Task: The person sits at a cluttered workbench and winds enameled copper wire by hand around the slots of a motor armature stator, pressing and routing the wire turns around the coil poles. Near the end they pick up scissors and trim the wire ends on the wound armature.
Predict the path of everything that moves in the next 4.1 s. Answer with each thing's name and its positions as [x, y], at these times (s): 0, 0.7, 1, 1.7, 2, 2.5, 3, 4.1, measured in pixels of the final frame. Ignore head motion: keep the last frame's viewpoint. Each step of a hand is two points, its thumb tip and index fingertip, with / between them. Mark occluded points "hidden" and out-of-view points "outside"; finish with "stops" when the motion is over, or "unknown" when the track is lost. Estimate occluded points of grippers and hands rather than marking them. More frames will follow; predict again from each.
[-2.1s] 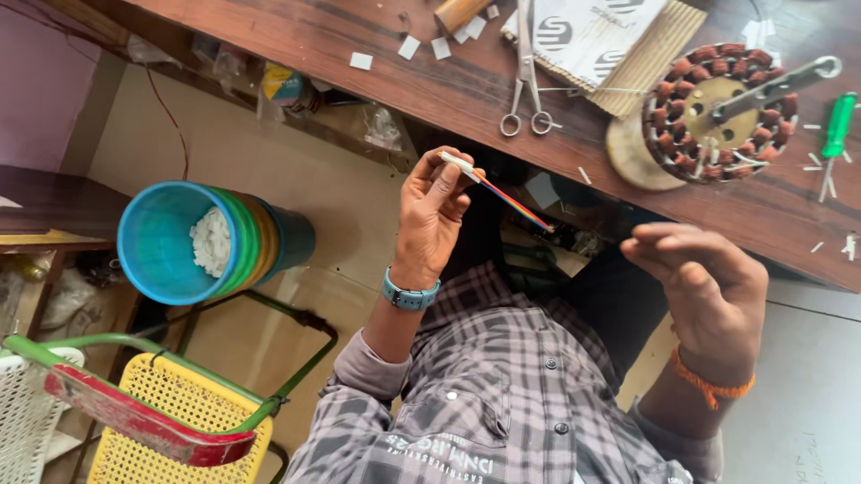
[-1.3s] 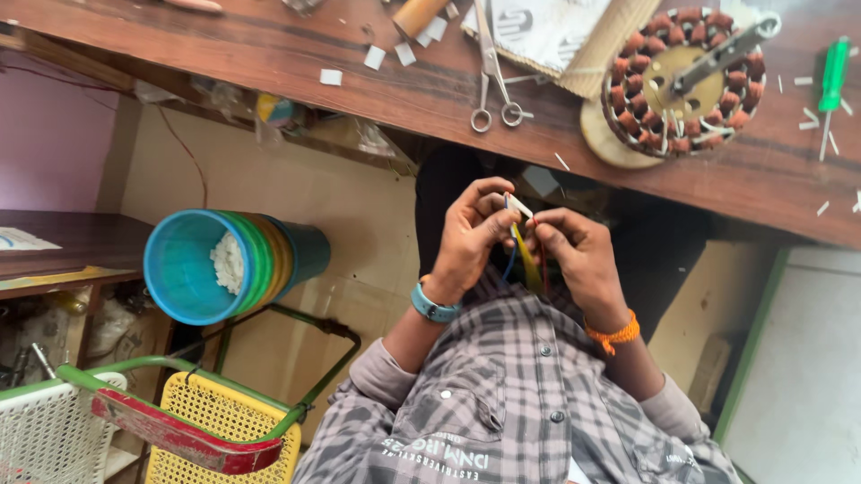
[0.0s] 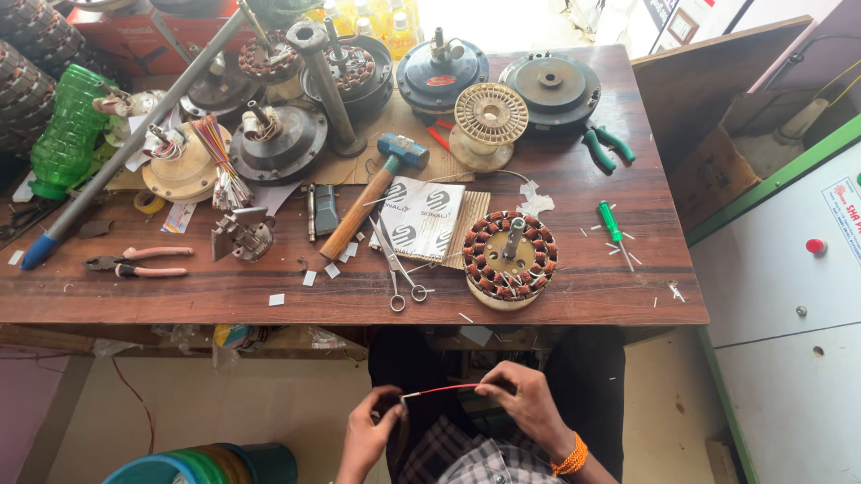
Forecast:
red, yellow and blue lead wires: [441, 389] [461, 397] [429, 383] [534, 350] hidden hidden hidden hidden
left hand: [400, 408]/[397, 392] [459, 400]/[458, 397] [426, 385]/[429, 379] [536, 283]/[543, 271] [538, 285]/[542, 272] [545, 283]/[542, 273] stops
right hand: [478, 387]/[483, 382] [469, 403]/[472, 395] [560, 373]/[563, 368] [574, 284]/[578, 273] [571, 282]/[579, 275] [575, 276]/[584, 268] [565, 264]/[577, 259] [552, 276]/[557, 267]

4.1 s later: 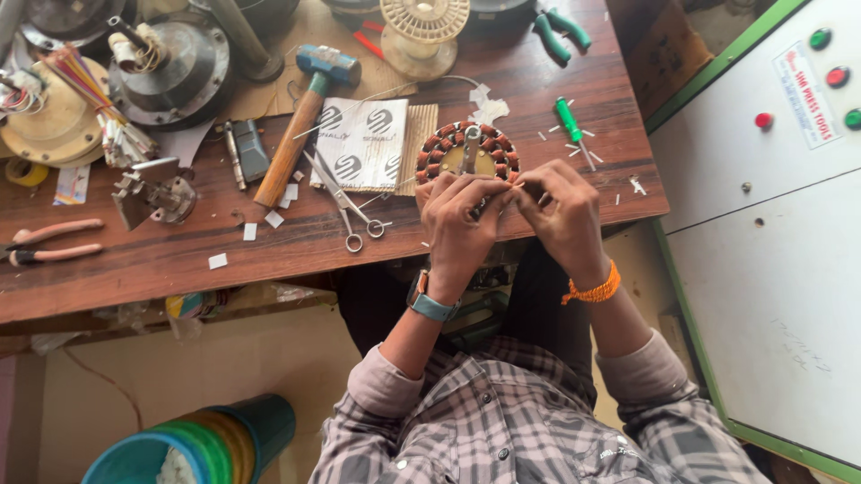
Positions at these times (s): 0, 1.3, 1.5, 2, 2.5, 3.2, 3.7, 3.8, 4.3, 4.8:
right hand: [513, 189]/[518, 179] [527, 210]/[532, 200] [523, 173]/[531, 164] [519, 183]/[522, 177] [523, 182]/[530, 171] [511, 187]/[516, 178] [509, 195]/[514, 185] [513, 210]/[516, 199] [512, 186]/[515, 175] [512, 183]/[515, 172]

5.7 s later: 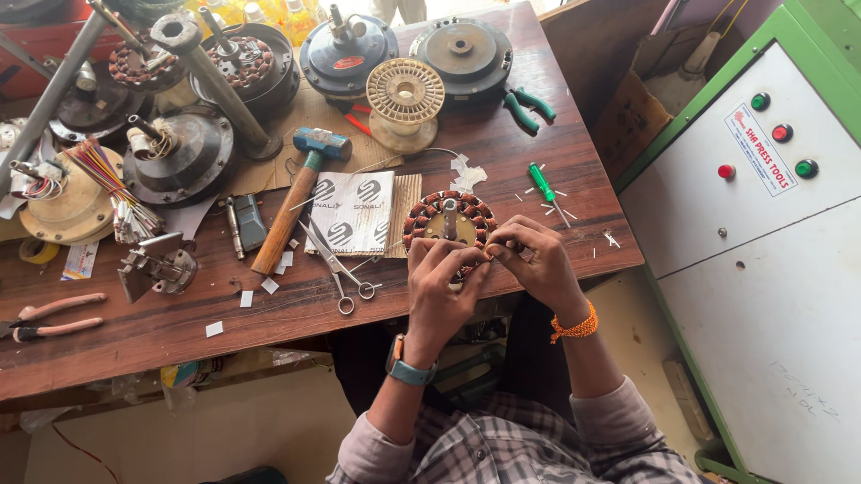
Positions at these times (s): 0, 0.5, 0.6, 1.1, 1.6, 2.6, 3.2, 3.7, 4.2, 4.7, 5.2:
right hand: [486, 250]/[489, 242] [481, 248]/[484, 238] [481, 246]/[485, 237] [486, 263]/[491, 253] [500, 255]/[505, 247] [508, 265]/[515, 260] [497, 249]/[505, 243] [495, 245]/[503, 239] [509, 260]/[520, 242] [509, 259]/[515, 250] [500, 250]/[511, 244]

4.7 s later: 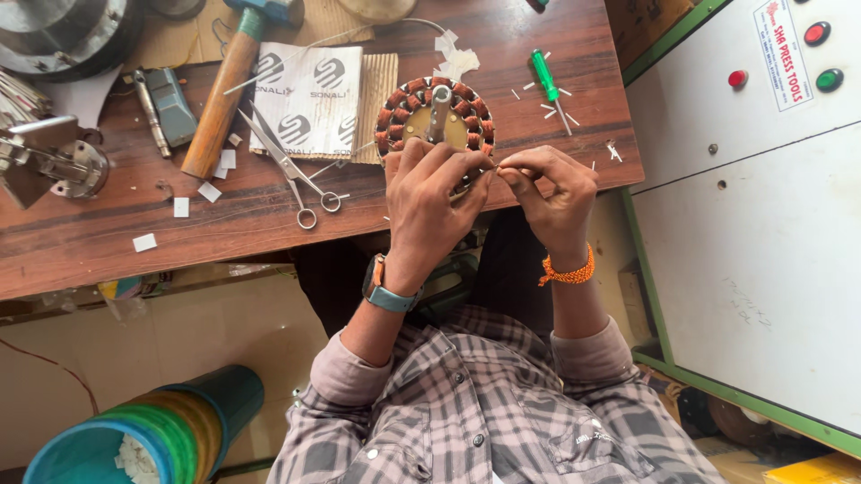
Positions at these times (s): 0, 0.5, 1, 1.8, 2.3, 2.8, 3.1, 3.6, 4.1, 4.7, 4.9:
right hand: [500, 171]/[507, 160] [491, 159]/[504, 152] [495, 151]/[506, 150] [491, 145]/[504, 142] [505, 178]/[519, 160] [497, 165]/[502, 159] [500, 168]/[504, 163] [493, 177]/[501, 165] [498, 169]/[503, 162] [503, 169]/[503, 161] [511, 170]/[505, 167]

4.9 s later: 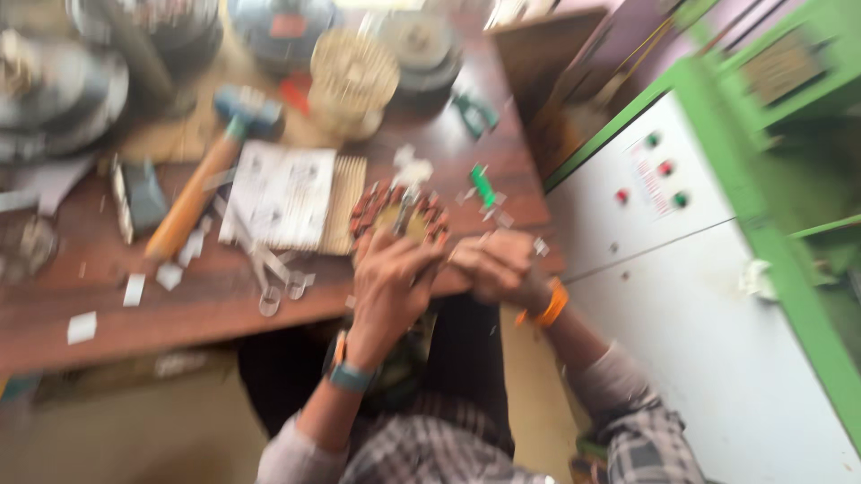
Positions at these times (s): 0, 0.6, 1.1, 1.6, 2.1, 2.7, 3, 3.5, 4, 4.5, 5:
copper-wound stator with shaft: [400, 223] [400, 230] [391, 226] [375, 228] [356, 228] [372, 228] stops
red, yellow and blue lead wires: hidden [416, 292] [416, 292] [416, 292] [416, 292] [416, 292] [416, 292] [424, 312] [413, 325] [383, 319] [411, 315]
left hand: [441, 265]/[445, 254] [366, 212]/[355, 198] [362, 190]/[370, 178] [340, 203]/[334, 178] [288, 212]/[284, 199] [376, 307]/[359, 290] [406, 315]/[384, 301] [410, 313]/[415, 308] [414, 324]/[416, 313] [381, 317]/[388, 290] [402, 311]/[412, 301]
right hand: [462, 259]/[457, 256] [431, 332]/[427, 345] [418, 334]/[421, 333] [414, 322]/[413, 330] [408, 329]/[403, 337] [408, 345]/[402, 346] [435, 332]/[430, 339] [463, 319]/[461, 317] [435, 343]/[429, 346] [419, 329]/[411, 319] [461, 320]/[457, 317]

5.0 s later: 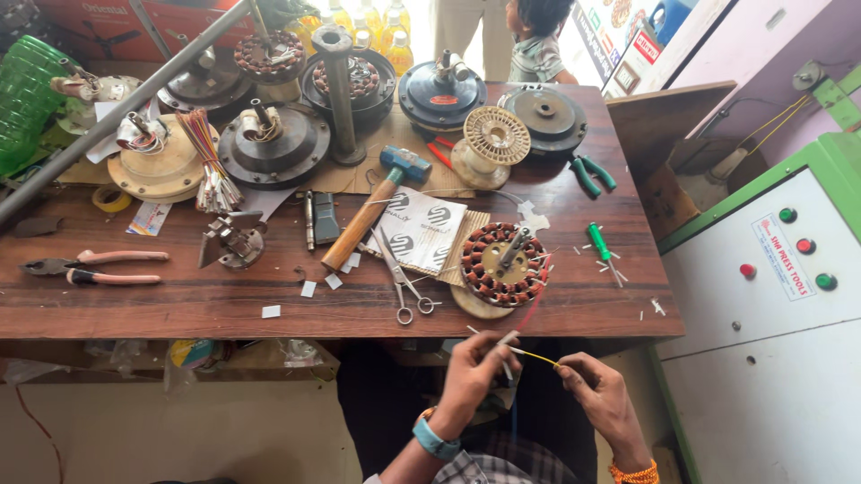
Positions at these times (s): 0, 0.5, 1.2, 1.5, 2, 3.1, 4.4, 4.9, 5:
red, yellow and blue lead wires: [519, 352] [501, 334] [470, 321] [455, 308] [437, 294] [453, 285] stops
left hand: [507, 348]/[517, 341] [477, 327]/[485, 320] [528, 383]/[530, 357] [482, 348]/[495, 336] [364, 315]/[358, 304] [539, 281]/[538, 272] [535, 288]/[538, 278] stops
right hand: [561, 370]/[556, 368] [573, 352]/[571, 347] [530, 373]/[530, 371] [580, 387]/[584, 393] [518, 277]/[513, 253] [558, 283]/[562, 275] [556, 283]/[559, 276] [547, 272]/[550, 268] [539, 291]/[544, 284]

